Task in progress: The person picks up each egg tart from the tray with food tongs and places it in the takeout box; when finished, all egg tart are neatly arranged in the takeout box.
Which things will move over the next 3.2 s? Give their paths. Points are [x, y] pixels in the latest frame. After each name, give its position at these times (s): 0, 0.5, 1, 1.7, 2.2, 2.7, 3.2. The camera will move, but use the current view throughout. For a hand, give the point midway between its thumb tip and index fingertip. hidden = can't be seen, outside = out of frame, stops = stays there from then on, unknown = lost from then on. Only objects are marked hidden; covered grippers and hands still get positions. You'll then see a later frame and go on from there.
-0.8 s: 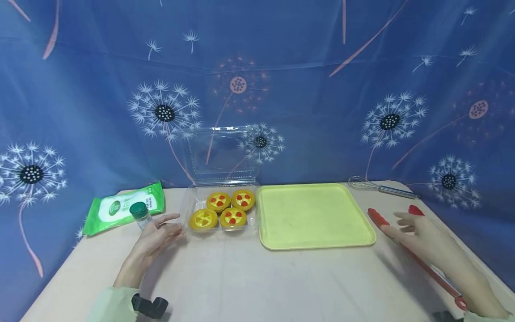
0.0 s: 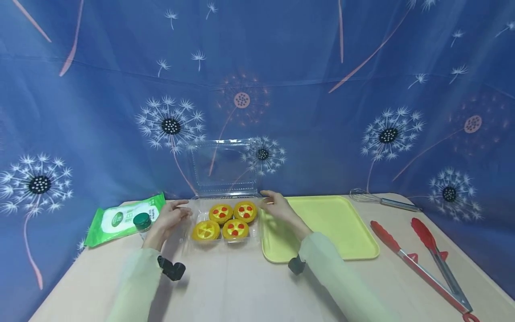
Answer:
left hand: [190, 208] [194, 199] [191, 200] [191, 205] [187, 226] [186, 240] [187, 238]
right hand: [265, 199] [262, 193] [263, 196] [263, 197] [268, 215] [268, 241] [267, 240]

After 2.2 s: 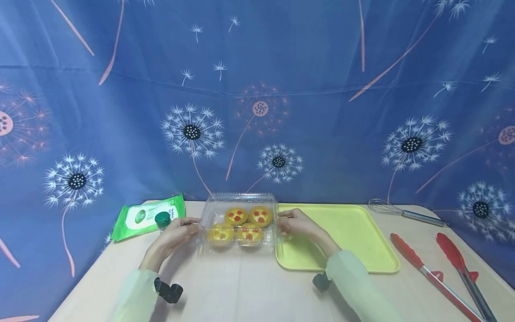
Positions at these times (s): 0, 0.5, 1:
left hand: [204, 226] [202, 239] [203, 238]
right hand: [282, 220] [282, 246] [281, 245]

